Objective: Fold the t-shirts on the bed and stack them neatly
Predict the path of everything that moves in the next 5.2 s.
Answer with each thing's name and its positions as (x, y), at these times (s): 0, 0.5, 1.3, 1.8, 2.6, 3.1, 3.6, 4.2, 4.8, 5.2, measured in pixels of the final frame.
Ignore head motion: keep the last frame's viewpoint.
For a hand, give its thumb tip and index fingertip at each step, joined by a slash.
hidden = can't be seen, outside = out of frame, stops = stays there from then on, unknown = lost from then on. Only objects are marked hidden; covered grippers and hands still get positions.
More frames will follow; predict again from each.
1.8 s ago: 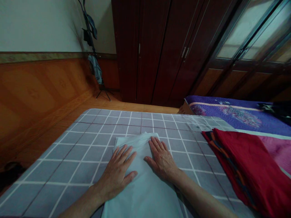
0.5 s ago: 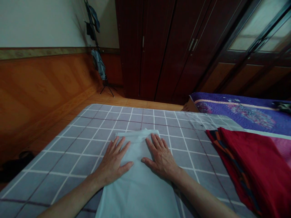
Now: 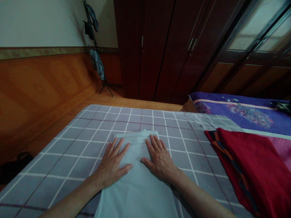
pale blue t-shirt: (136, 176) (136, 176) (136, 176) (136, 176) (136, 187) (150, 186) (166, 183) (287, 204) outside outside
left hand: (130, 165)/(130, 145) (129, 164)/(130, 145) (129, 164)/(130, 144) (142, 159)/(143, 143) (146, 138)/(144, 136) (155, 137)/(153, 135) (169, 143)/(167, 142) (240, 134)/(228, 128) (259, 141)/(252, 137) (255, 136)/(253, 134)

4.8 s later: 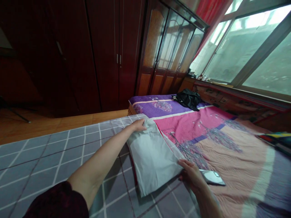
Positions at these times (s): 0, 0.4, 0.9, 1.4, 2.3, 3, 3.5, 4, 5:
pale blue t-shirt: (152, 156) (154, 154) (148, 152) stops
left hand: (148, 126)/(146, 124) (147, 123)/(147, 122) (154, 140)/(157, 133) (153, 138)/(148, 124) (145, 166)/(146, 146) (147, 179)/(144, 144) (146, 175)/(145, 146) (145, 169)/(144, 145) unknown
right hand: (177, 159)/(178, 163) (180, 161)/(179, 164) (155, 141)/(156, 134) (150, 142)/(157, 134) (145, 131)/(151, 125) (144, 154)/(145, 144) (144, 169)/(144, 153) (145, 180)/(148, 159) (143, 127)/(146, 121)

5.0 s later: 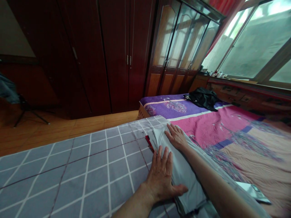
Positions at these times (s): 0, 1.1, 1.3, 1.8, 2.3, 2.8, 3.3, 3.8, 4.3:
pale blue t-shirt: (180, 163) (185, 163) (184, 163) (184, 163) (182, 166) (178, 167) hidden hidden outside
red t-shirt: (149, 142) (149, 143) (152, 149) (160, 167) (158, 163) hidden hidden hidden outside
right hand: (166, 132)/(168, 125) (194, 155)/(199, 161) unknown

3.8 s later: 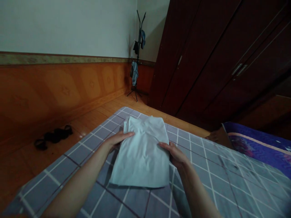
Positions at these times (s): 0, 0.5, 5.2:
pale blue t-shirt: (143, 151) (151, 164) (100, 160)
red t-shirt: hidden (122, 171) (103, 181)
right hand: (158, 145)/(157, 143) (169, 151)/(165, 152) (176, 142)/(169, 143)

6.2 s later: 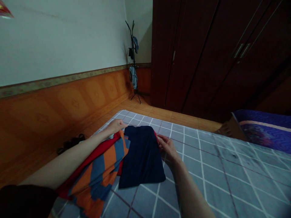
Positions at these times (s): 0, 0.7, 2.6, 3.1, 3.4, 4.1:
red t-shirt: (91, 159) (86, 179) (50, 176) (105, 160) stops
orange and blue striped t-shirt: (101, 173) (105, 171) (66, 169) (110, 166) stops
navy t-shirt: (142, 157) (141, 157) (95, 161) (122, 168) stops
red t-shirt: (120, 168) (120, 168) (120, 168) (120, 168) (120, 168) (146, 151)
left hand: (129, 126)/(123, 127) (130, 128)/(130, 128) (97, 95)/(95, 97) (131, 127)/(133, 126) (133, 138)/(133, 137) (130, 129)/(131, 129)

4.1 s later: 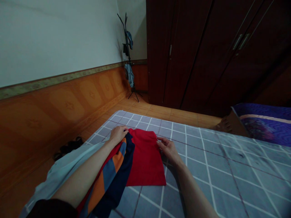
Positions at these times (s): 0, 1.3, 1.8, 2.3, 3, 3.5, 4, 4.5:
pale blue t-shirt: (64, 170) (54, 201) hidden hidden (94, 172) (86, 187) (85, 191) (84, 188)
red t-shirt: (100, 173) (25, 152) hidden hidden (122, 148) stops
orange and blue striped t-shirt: (108, 174) (77, 164) hidden hidden (122, 179) stops
navy t-shirt: (119, 179) (99, 124) hidden hidden hidden hidden hidden hidden
red t-shirt: (145, 159) (89, 95) hidden hidden hidden hidden hidden hidden
left hand: (128, 131)/(129, 131) outside unknown

